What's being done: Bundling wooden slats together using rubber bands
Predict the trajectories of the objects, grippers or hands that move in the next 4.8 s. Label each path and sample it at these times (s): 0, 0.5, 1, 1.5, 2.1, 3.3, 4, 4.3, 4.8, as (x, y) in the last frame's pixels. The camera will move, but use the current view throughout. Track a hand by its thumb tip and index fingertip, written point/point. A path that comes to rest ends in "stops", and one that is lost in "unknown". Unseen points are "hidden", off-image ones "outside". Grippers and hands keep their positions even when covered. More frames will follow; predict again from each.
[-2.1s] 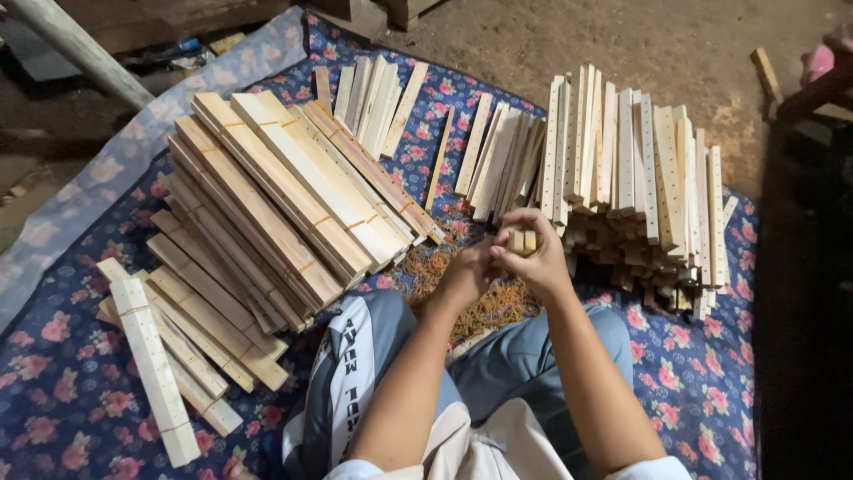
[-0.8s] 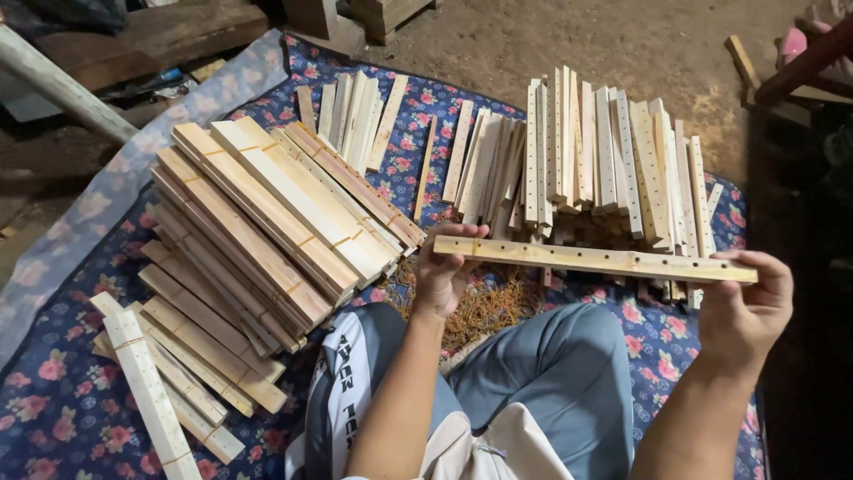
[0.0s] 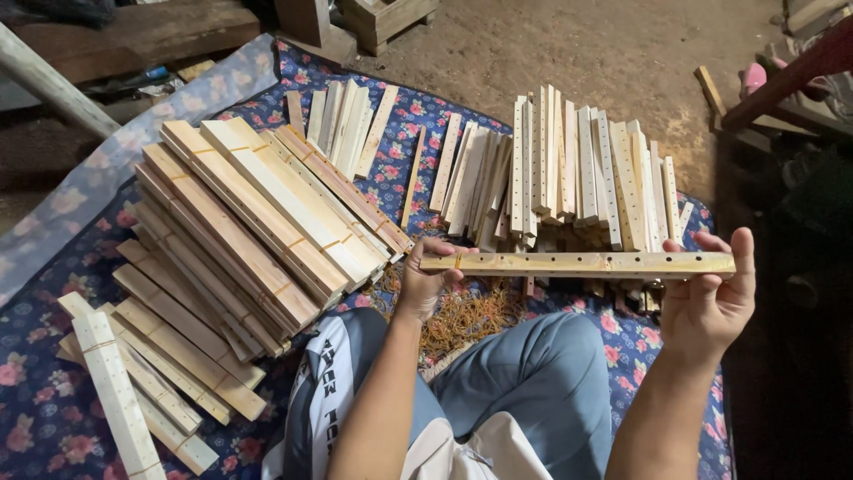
yellowish drilled slat bundle: (577, 264) (547, 243) (441, 264) (451, 262) (454, 258) (483, 247) (494, 237) (494, 233) (466, 243)
left hand: (458, 277)/(446, 253) (470, 278)/(469, 239) (461, 257)/(453, 239) (476, 266)/(474, 262) (477, 263)/(470, 257) (504, 264)/(490, 249) (516, 255)/(504, 242) (497, 265)/(491, 234) (491, 231)/(476, 219)
right hand: (714, 280)/(743, 234) (614, 230)/(628, 187) (463, 286)/(455, 288) (476, 285)/(478, 279) (466, 281)/(471, 275) (503, 255)/(518, 236) (521, 243)/(524, 200) (491, 250)/(491, 210) (521, 252)/(529, 231)

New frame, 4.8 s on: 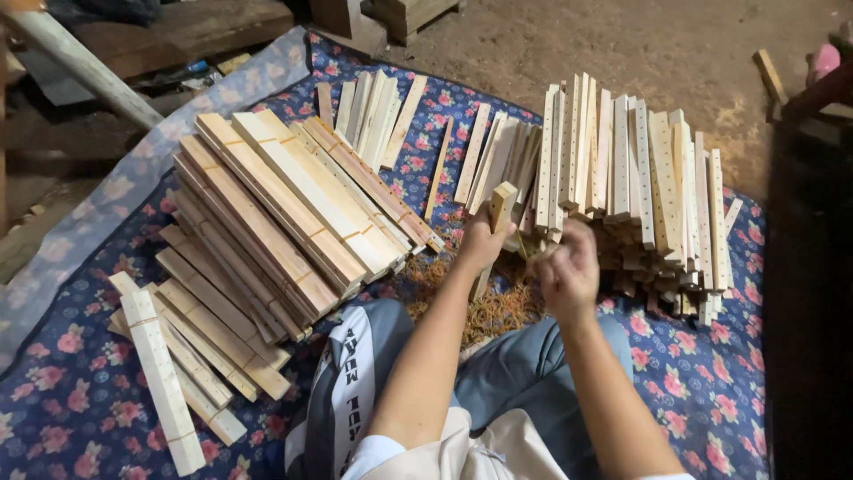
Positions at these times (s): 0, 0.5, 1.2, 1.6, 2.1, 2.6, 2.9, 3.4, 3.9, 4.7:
yellowish drilled slat bundle: (493, 237) (513, 213) (550, 222) (608, 188) (544, 198) (543, 213) (534, 212) (416, 204) (342, 177) (358, 191)
left hand: (519, 226)/(504, 213) (525, 229)/(517, 208) (532, 252)/(530, 205) (506, 243)/(484, 215) (455, 190)/(434, 179) (457, 186)/(461, 190) (437, 186)/(445, 192) (378, 131)/(345, 110) (423, 221)/(397, 199) (452, 238)/(440, 214)
right hand: (549, 248)/(558, 227) (494, 208)/(572, 139) (523, 227)/(528, 219) (724, 153)/(704, 144) (646, 193)/(618, 182) (633, 213)/(613, 205) (640, 213)/(626, 209) (461, 282)/(453, 257) (379, 216)/(381, 203) (457, 204)/(455, 182)

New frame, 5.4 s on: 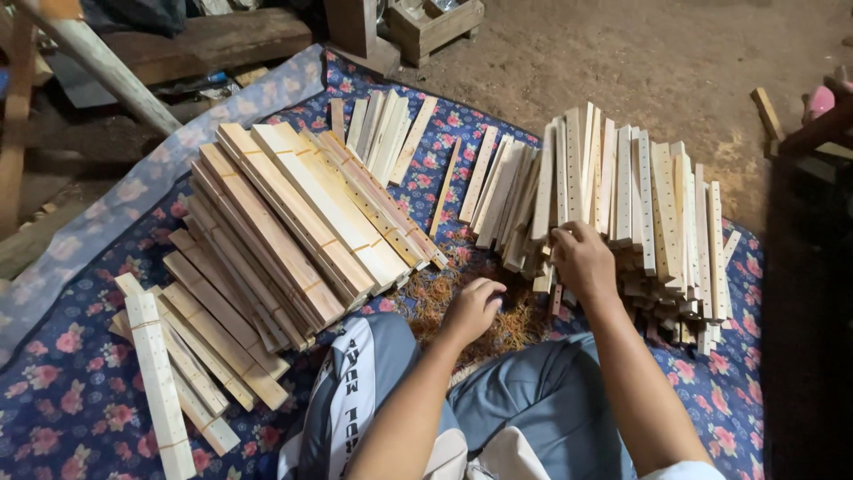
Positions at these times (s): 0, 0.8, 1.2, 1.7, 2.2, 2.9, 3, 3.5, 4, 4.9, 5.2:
pale drilled slat bundle: hidden (480, 269) (481, 261) (475, 260) (471, 258) (468, 273) (469, 274) (487, 260) (495, 252) (504, 253) (511, 276)
left hand: (497, 303)/(504, 291) (493, 269)/(499, 266) (486, 272)/(491, 268) (479, 267)/(486, 259) (487, 262)/(482, 244) (495, 268)/(486, 262) (494, 267)/(489, 265) (503, 264)/(495, 252) (497, 267)/(500, 263) (509, 271)/(504, 259) (492, 292)/(491, 281)
right hand: (559, 243)/(556, 233) (523, 239)/(514, 209) (559, 226)/(555, 222) (643, 172)/(643, 153) (488, 258)/(479, 246) (490, 285)/(493, 279) (492, 275)/(499, 260) (525, 269)/(540, 229) (499, 268)/(502, 215) (484, 251)/(516, 201) (508, 256)/(533, 233)

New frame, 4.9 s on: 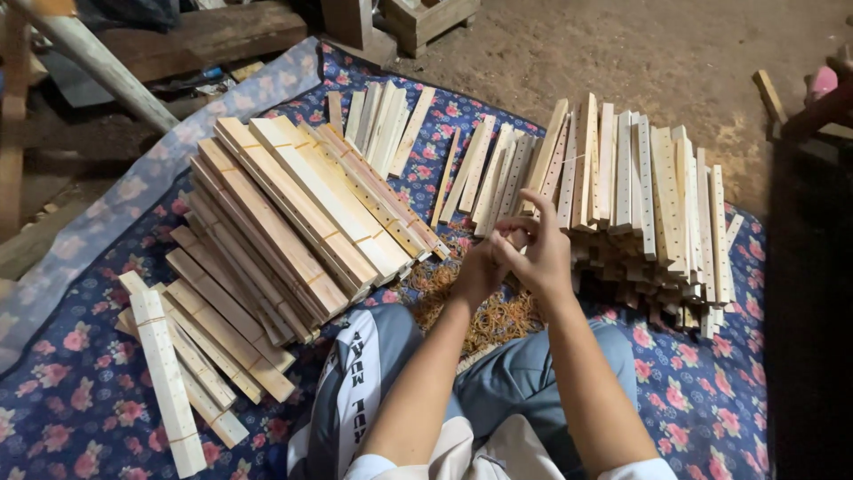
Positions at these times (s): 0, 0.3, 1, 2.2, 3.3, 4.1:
pale drilled slat bundle: (510, 243) (518, 266) (479, 251) (486, 247) (512, 251) (509, 264)
left hand: (515, 260)/(510, 249) (499, 283)/(497, 272) (523, 264)/(517, 255) (518, 247)/(499, 249) (534, 256)/(529, 231) (534, 274)/(521, 254)
right hand: (490, 240)/(521, 190) (515, 245)/(539, 222) (562, 283)/(555, 270) (534, 241)/(534, 236) (561, 244)/(560, 236) (618, 221)/(614, 230)

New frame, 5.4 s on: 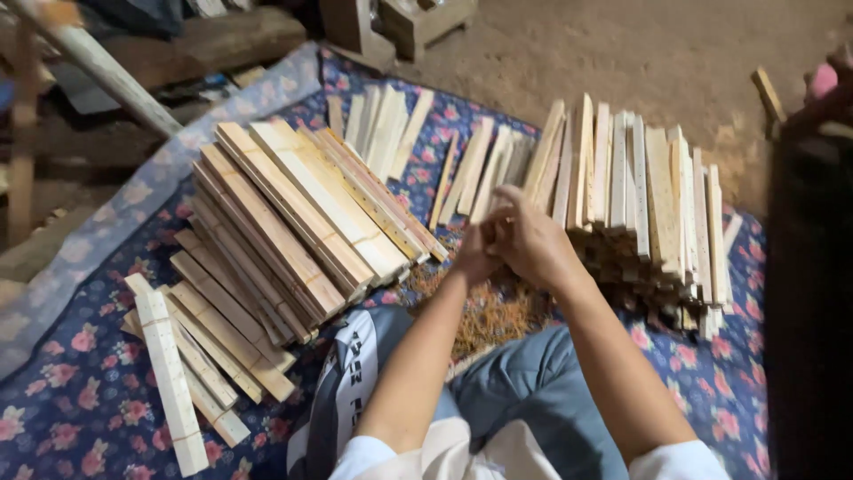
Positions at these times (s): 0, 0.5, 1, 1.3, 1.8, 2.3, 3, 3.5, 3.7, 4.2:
pale drilled slat bundle: (494, 237) (479, 246) (477, 242) (468, 240) (490, 224) (514, 230) (546, 218) (513, 220) (515, 232) (515, 219)
left hand: (512, 251)/(518, 229) (501, 253)/(498, 192) (511, 218)/(504, 190) (495, 217)/(488, 211) (500, 238)/(494, 207) (499, 257)/(499, 233) (546, 238)/(536, 217) (529, 173)/(508, 161) (524, 152)/(509, 146) (525, 129)/(513, 126)
right hand: (490, 238)/(497, 191) (498, 235)/(505, 190) (496, 226)/(503, 196) (550, 249)/(536, 272) (479, 237)/(487, 198) (510, 216)/(527, 192) (572, 205)/(552, 183) (508, 297)/(511, 260) (517, 306)/(511, 269) (514, 297)/(509, 258)

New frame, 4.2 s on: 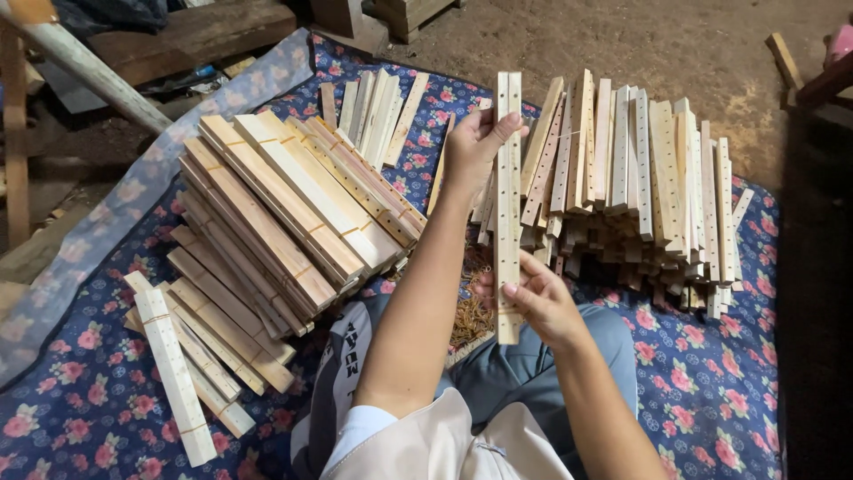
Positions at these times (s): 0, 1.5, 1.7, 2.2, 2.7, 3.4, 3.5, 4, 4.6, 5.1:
pale drilled slat bundle: (508, 208) (515, 188) (464, 175) (363, 191) (344, 184) stops
pinkish drilled slat: (545, 160) (545, 160) (545, 160) (545, 160) (545, 160) (545, 160) (545, 160) (545, 155) (488, 199) (500, 196)
tan wooden slat: (540, 135) (540, 135) (540, 135) (540, 135) (540, 135) (540, 135) (540, 135) (534, 136) (521, 143) (521, 143)
left hand: (515, 113)/(504, 110) (514, 286)/(507, 272) (495, 277)/(484, 263) (463, 295)/(462, 270) (452, 284)/(449, 252) (477, 223)/(465, 207) (502, 228)/(494, 214) (540, 207)/(551, 174) (503, 199)/(498, 187) (511, 203)/(504, 186)
right hand: (507, 289)/(503, 248) (505, 257)/(503, 244) (464, 244)/(461, 227) (380, 223)/(383, 214) (361, 213)/(357, 195) (506, 214)/(501, 192) (524, 226)/(518, 213) (542, 207)/(531, 197) (515, 197)/(511, 196) (529, 187)/(530, 175)

